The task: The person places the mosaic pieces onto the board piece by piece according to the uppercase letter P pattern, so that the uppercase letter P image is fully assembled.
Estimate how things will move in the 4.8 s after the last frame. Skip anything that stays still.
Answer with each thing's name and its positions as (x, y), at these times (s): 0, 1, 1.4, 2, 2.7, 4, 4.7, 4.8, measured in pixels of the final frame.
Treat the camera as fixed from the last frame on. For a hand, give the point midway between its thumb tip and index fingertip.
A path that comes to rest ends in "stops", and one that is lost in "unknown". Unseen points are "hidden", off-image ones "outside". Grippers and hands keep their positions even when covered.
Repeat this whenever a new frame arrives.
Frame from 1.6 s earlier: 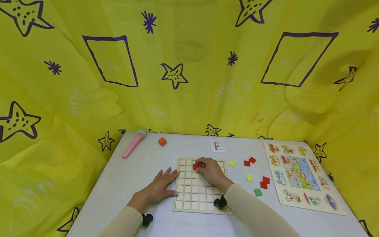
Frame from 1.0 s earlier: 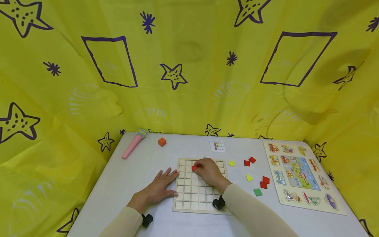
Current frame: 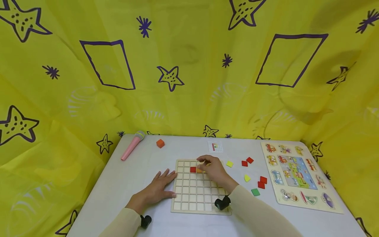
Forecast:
red square mosaic tile: (250, 160) (250, 160) (251, 162) (250, 165) (248, 166) (231, 161) (214, 163) (212, 164)
right hand: (200, 164) (254, 160) (253, 161) (253, 166) (253, 167) (235, 162) (218, 164) (216, 165)

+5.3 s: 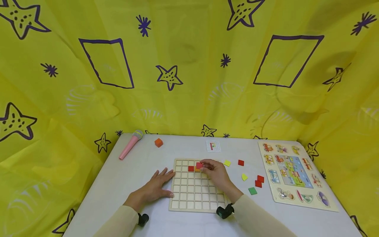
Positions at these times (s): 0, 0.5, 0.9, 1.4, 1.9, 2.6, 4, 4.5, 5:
red square mosaic tile: (200, 166) (194, 171) (192, 172) stops
right hand: (203, 167) (198, 171) (196, 173) (194, 176) (195, 175) (194, 175) (245, 161) stops

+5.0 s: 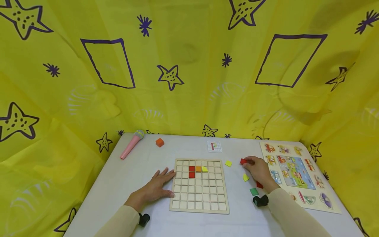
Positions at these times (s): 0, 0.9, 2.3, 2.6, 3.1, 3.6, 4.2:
red square mosaic tile: (243, 161) (229, 161) (195, 175) (193, 177) (192, 181) stops
right hand: (247, 163) (233, 161) (199, 176) (196, 179) (194, 182) stops

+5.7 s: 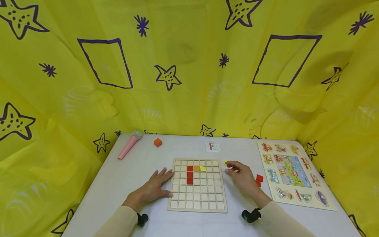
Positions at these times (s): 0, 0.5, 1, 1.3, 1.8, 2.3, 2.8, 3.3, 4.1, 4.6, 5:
red square mosaic tile: (258, 183) (258, 183) (257, 183) (257, 186) (258, 185) (258, 181) (248, 172) (231, 168) (210, 172) (197, 180) (192, 184)
right hand: (228, 167) (259, 173) (262, 182) (260, 185) (261, 186) (260, 183) (252, 173) (235, 169) (214, 174) (200, 182) (195, 186)

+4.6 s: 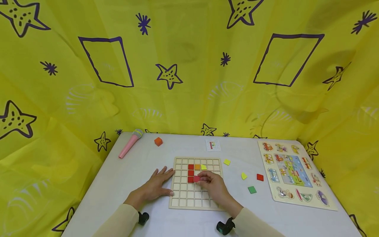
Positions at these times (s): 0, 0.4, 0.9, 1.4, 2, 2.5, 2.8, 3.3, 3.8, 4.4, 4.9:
red square mosaic tile: (197, 179) (193, 183) (191, 186) stops
right hand: (200, 181) (196, 185) (195, 186) (194, 188) (194, 188) (194, 189) (194, 188) (195, 186) (208, 169) (241, 162) (263, 172)

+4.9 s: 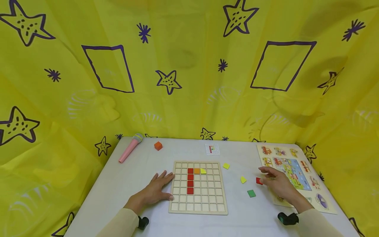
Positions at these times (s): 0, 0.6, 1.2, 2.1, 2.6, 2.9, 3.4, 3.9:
red square mosaic tile: (259, 181) (259, 181) (255, 180) (250, 171) (238, 168) (232, 168) (224, 170) (212, 175)
right hand: (261, 175) (261, 182) (259, 180) (254, 173) (242, 169) (236, 169) (227, 172) (216, 177)

